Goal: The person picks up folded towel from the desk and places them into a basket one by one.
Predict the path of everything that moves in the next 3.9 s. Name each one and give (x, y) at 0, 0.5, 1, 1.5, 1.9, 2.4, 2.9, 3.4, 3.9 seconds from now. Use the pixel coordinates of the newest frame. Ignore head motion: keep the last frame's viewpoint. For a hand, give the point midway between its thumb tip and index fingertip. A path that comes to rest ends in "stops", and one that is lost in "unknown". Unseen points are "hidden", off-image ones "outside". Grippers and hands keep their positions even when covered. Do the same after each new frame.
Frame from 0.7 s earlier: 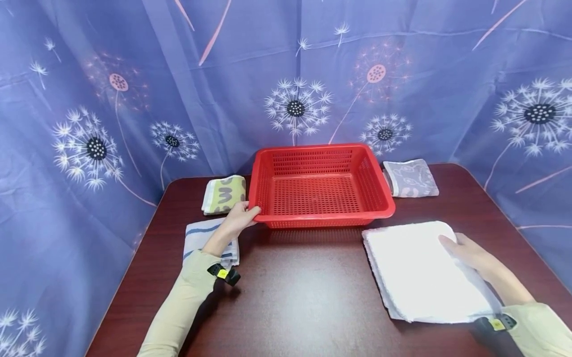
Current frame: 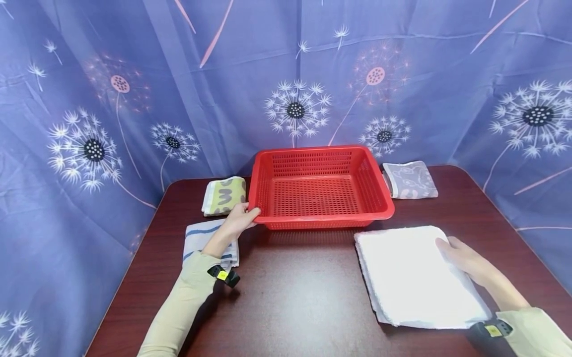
folded white towel: (417, 275) (411, 277) (406, 278) (401, 279) (395, 280) (388, 281) (385, 281) (381, 282) (375, 281)

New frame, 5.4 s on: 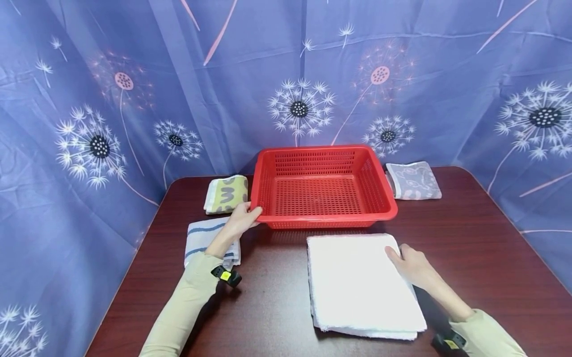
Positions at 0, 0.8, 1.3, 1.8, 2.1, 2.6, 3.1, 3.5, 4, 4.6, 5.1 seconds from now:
folded white towel: (360, 283) (350, 282) (344, 281) (341, 280) (338, 280) (334, 280) (330, 281) stops
left hand: (265, 210) (265, 209) (265, 209) (265, 209) (265, 209) (265, 209) (264, 208) (261, 204) (255, 219) (270, 248) (277, 258)
right hand: (395, 253) (385, 253) (380, 254) (376, 254) (374, 254) (369, 253) (365, 254) (366, 254) (370, 254) (368, 257) (366, 258)

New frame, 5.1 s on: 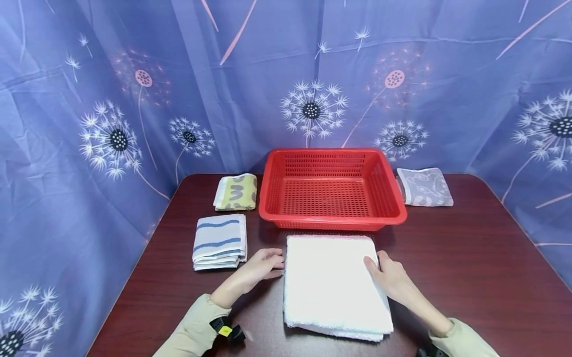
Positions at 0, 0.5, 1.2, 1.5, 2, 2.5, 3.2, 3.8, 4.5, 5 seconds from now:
folded white towel: (335, 284) (335, 283) (335, 283) (334, 283) (332, 281) (333, 282) (331, 281) (331, 279) (330, 275) (331, 271)
left hand: (284, 257) (293, 263) (297, 255) (296, 254) (294, 251) (294, 250) (291, 248) (290, 245) (290, 240) (290, 236)

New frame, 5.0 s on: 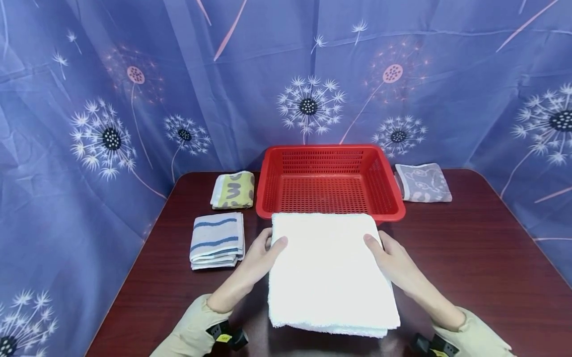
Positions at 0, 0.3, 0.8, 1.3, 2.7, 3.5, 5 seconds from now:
folded white towel: (329, 270) (329, 268) (332, 265) (332, 260) (333, 247) (333, 236) (338, 217)
left hand: (287, 235) (288, 233) (289, 230) (289, 224) (291, 212) (292, 203) (298, 190)
right hand: (367, 238) (367, 237) (370, 232) (370, 223) (372, 213) (371, 204) (373, 191)

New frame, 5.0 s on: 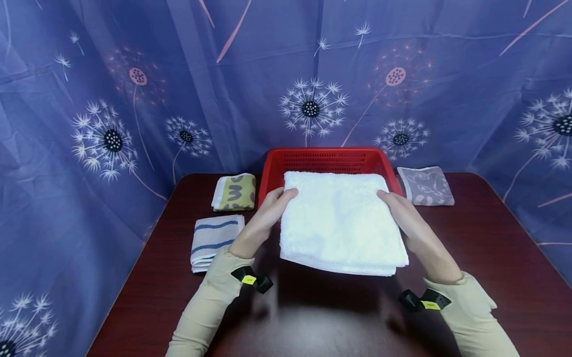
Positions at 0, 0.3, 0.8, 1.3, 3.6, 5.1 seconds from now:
folded white towel: (341, 220) (339, 216) (340, 209) (342, 203) (340, 182) (333, 178)
left hand: (301, 192) (299, 191) (299, 187) (300, 187) (305, 176) (301, 172)
right hand: (376, 195) (377, 193) (379, 190) (381, 187) (382, 172) (374, 170)

